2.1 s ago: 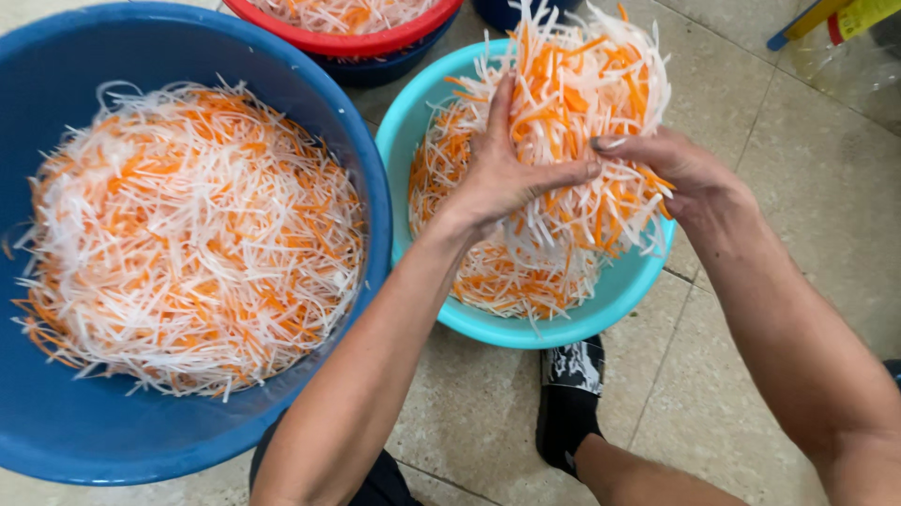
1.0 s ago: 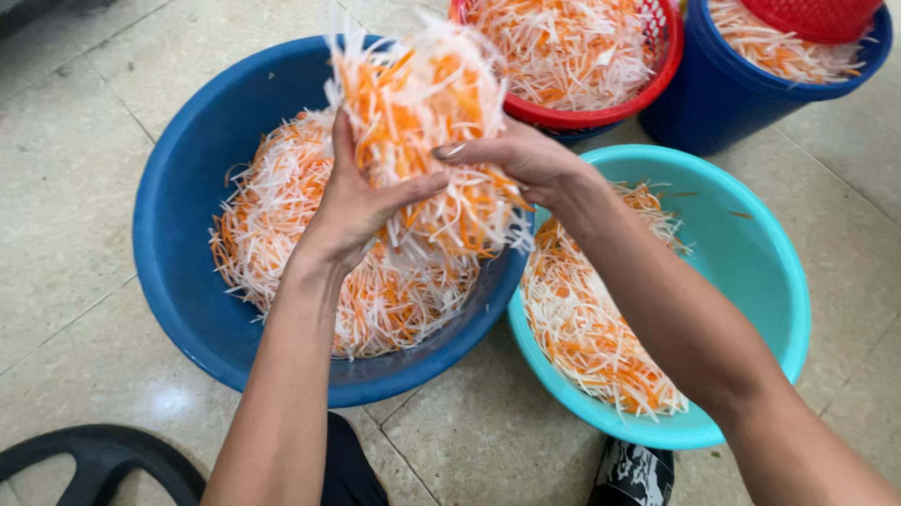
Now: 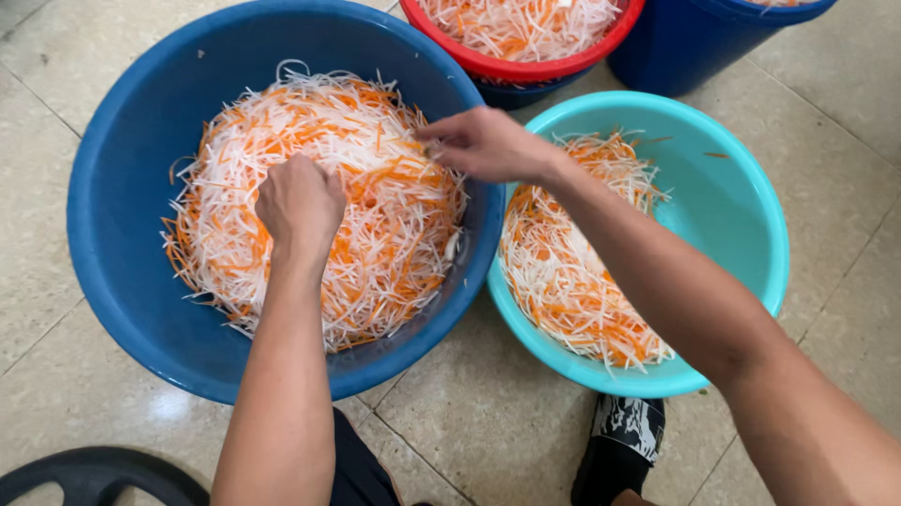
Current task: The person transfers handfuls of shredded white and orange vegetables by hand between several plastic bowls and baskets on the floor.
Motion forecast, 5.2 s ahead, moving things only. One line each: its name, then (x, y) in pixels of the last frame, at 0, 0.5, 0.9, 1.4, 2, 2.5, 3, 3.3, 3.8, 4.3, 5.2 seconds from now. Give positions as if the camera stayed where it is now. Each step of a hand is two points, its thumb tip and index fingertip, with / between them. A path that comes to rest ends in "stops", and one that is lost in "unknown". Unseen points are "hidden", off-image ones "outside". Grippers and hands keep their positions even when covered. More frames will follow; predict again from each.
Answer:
bunch of shredded white and orange vegetables: hidden hidden (608, 270) (623, 261) (626, 273) (673, 242) (709, 200) (715, 202) (726, 197) (697, 131) (228, 165)
left hand: (333, 181)/(324, 188) (503, 192)/(506, 174) (564, 181)/(566, 171) (602, 254)/(529, 237) (629, 286)/(594, 229) (684, 275)/(630, 195) (714, 255)/(642, 157) (720, 257)/(650, 156) (738, 255)/(662, 147) (703, 197)/(621, 70) (266, 187)/(220, 161)
right hand: (437, 158)/(421, 133) (647, 343)/(587, 280) (633, 263)/(632, 202) (659, 232)/(682, 204) (629, 259)/(607, 242) (689, 252)/(663, 223) (720, 223)/(693, 182) (734, 224)/(707, 182) (749, 221)/(721, 185) (721, 154)/(688, 112) (262, 169)/(257, 126)

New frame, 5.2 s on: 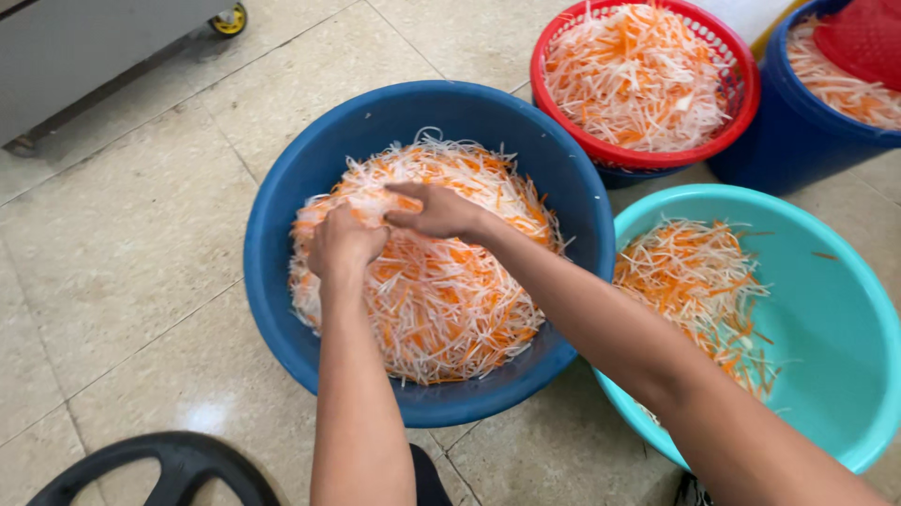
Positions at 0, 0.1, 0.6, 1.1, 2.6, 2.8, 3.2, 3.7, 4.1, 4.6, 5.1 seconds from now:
bunch of shredded white and orange vegetables: hidden hidden hidden (668, 331) (674, 397) (667, 438) (669, 401) (740, 326) (775, 331) stops
left hand: (385, 235)/(351, 210) (383, 232)/(363, 221) (499, 186)/(486, 171) (556, 206)/(544, 187) (681, 352)/(635, 323) (669, 408)/(617, 362) (682, 420)/(639, 351) (738, 368)/(713, 289) (767, 377)/(727, 278) (772, 377)/(743, 276) (767, 381)/(748, 284)
right hand: (386, 220)/(386, 187) (411, 239)/(410, 218) (499, 248)/(494, 221) (724, 257)/(738, 245) (714, 379)/(713, 369) (712, 411)/(724, 415) (694, 365)/(676, 376) (747, 322)/(728, 302) (779, 325)/(762, 300) stops

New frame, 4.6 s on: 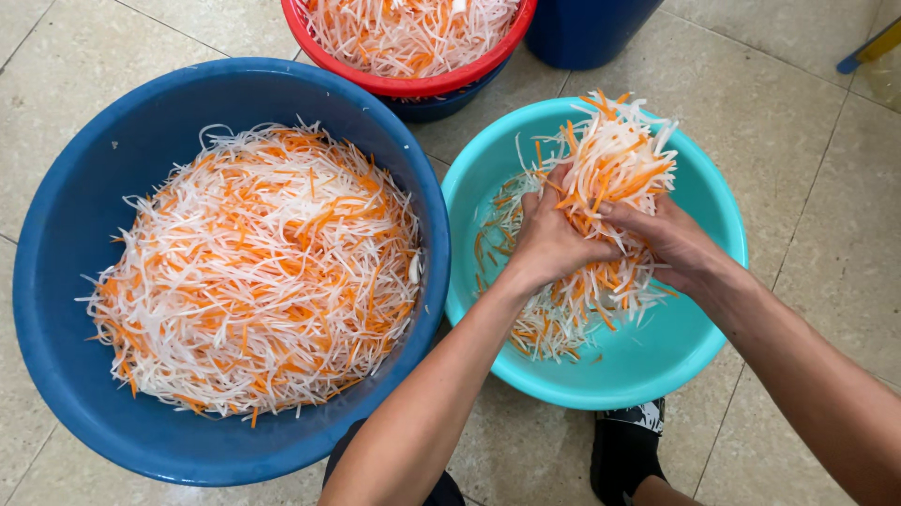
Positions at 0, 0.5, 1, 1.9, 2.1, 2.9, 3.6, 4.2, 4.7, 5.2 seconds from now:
bunch of shredded white and orange vegetables: (611, 204) (611, 204) (599, 211) (276, 178) (238, 194) hidden hidden hidden hidden hidden
small bunch of shredded white and orange vegetables: hidden hidden hidden (542, 267) (542, 267) (542, 267) (542, 267) (542, 267) (552, 244) (587, 268)
left hand: (617, 256)/(572, 160) (615, 261)/(580, 165) (605, 264)/(567, 169) (294, 188)/(220, 118) (211, 180)/(154, 160) (300, 158)/(292, 171) (479, 185)/(473, 164) (512, 201)/(511, 147) (520, 229)/(508, 171) (532, 258)/(521, 208)
right hand: (606, 209)/(594, 180) (605, 212)/(597, 182) (597, 214)/(587, 185) (261, 153)/(269, 118) (253, 144)/(258, 128) (545, 130)/(547, 128) (642, 120)/(644, 113) (623, 121)/(627, 117) (519, 173)/(524, 146) (568, 220)/(553, 199)

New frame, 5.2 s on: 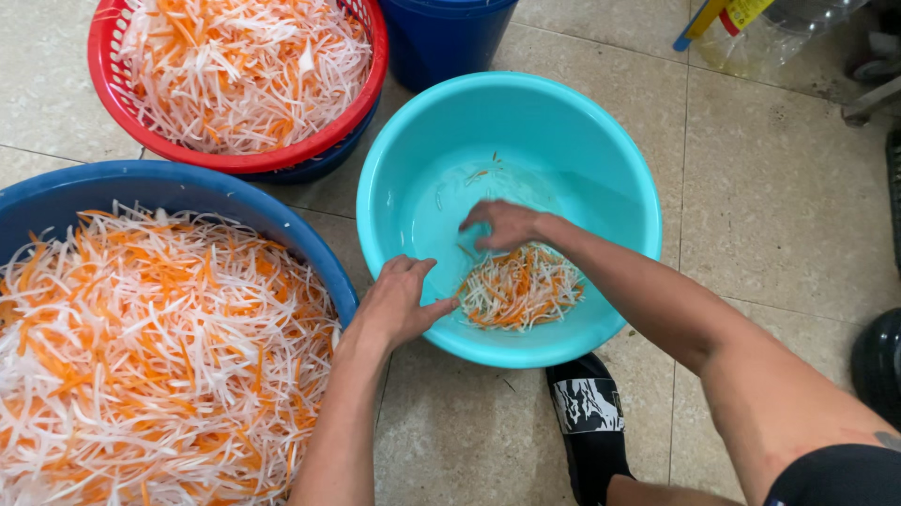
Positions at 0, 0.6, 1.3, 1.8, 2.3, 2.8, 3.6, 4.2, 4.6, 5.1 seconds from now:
turquoise plastic basin: (508, 219) (508, 219) (508, 219) (508, 219) (508, 219) (519, 225) (466, 188) outside hidden hidden
small bunch of shredded white and orange vegetables: (518, 285) (507, 293) (516, 284) (520, 275) (528, 287) (528, 287) (476, 266) (256, 227) outside outside
left hand: (455, 308)/(431, 258) (431, 287)/(412, 251) (386, 237)/(381, 217) (395, 234)/(372, 196) (406, 244)/(336, 209) (409, 257)/(409, 260) (353, 254)/(355, 250) outside unknown
right hand: (485, 249)/(466, 230) (485, 277)/(464, 272) (463, 300)/(452, 293) (472, 306)/(460, 292) (532, 209)/(525, 189) (536, 198)/(529, 181) (517, 190)/(509, 168) (251, 196)/(204, 69) outside outside

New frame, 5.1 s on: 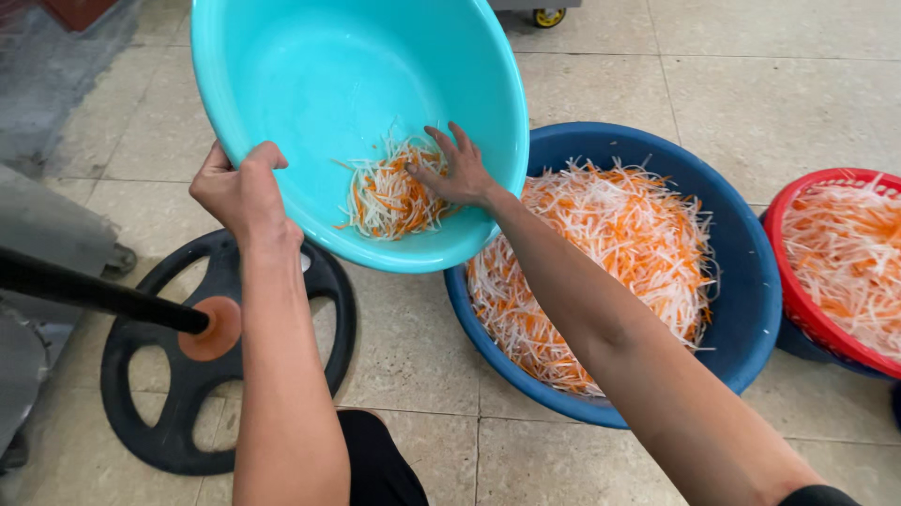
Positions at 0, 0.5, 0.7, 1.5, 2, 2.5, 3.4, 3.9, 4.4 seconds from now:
turquoise plastic basin: (360, 101) (332, 92) (329, 100) (340, 104) (344, 103) (348, 106) (356, 110) (365, 120) (369, 126)
small bunch of shredded white and orange vegetables: (397, 190) (391, 192) (383, 202) (345, 214) (343, 210) (343, 210) (429, 147) (445, 136) (578, 186)
left hand: (273, 156)/(270, 143) (298, 162)/(295, 142) (301, 161)/(298, 138) (297, 170)/(293, 149) (304, 164)/(298, 138) (302, 168)/(295, 145) (312, 169)/(307, 146) (307, 173)/(302, 156) (318, 183)/(318, 156)
right hand: (413, 174)/(431, 128) (376, 186)/(403, 140) (351, 208)/(385, 158) (320, 211)/(333, 173) (314, 195)/(316, 170) (314, 194)/(311, 181) (436, 107)/(415, 111) (450, 102)/(434, 106) (586, 157)/(597, 146)

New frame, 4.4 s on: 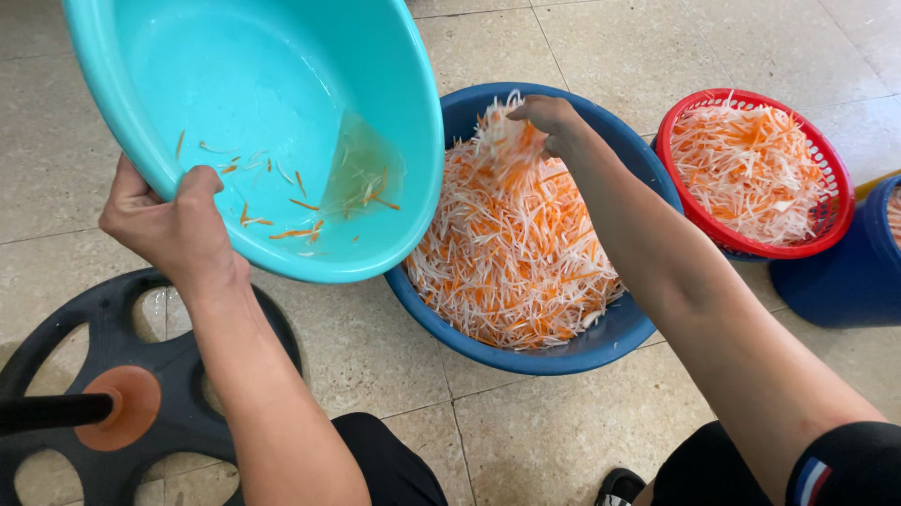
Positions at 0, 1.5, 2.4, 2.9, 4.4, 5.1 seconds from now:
turquoise plastic basin: (253, 101) (273, 101) (264, 100) (250, 102) (264, 92) (274, 93)
left hand: (205, 180)/(197, 146) (198, 171)/(182, 135) (140, 122)/(173, 128) (134, 115)/(167, 129) (165, 154)/(162, 135) (153, 150)/(139, 132)
right hand: (510, 112)/(519, 98) (289, 212)/(302, 198) (146, 123)/(134, 146) (195, 165)/(215, 196) (217, 141)/(207, 95) (158, 162)/(135, 126)

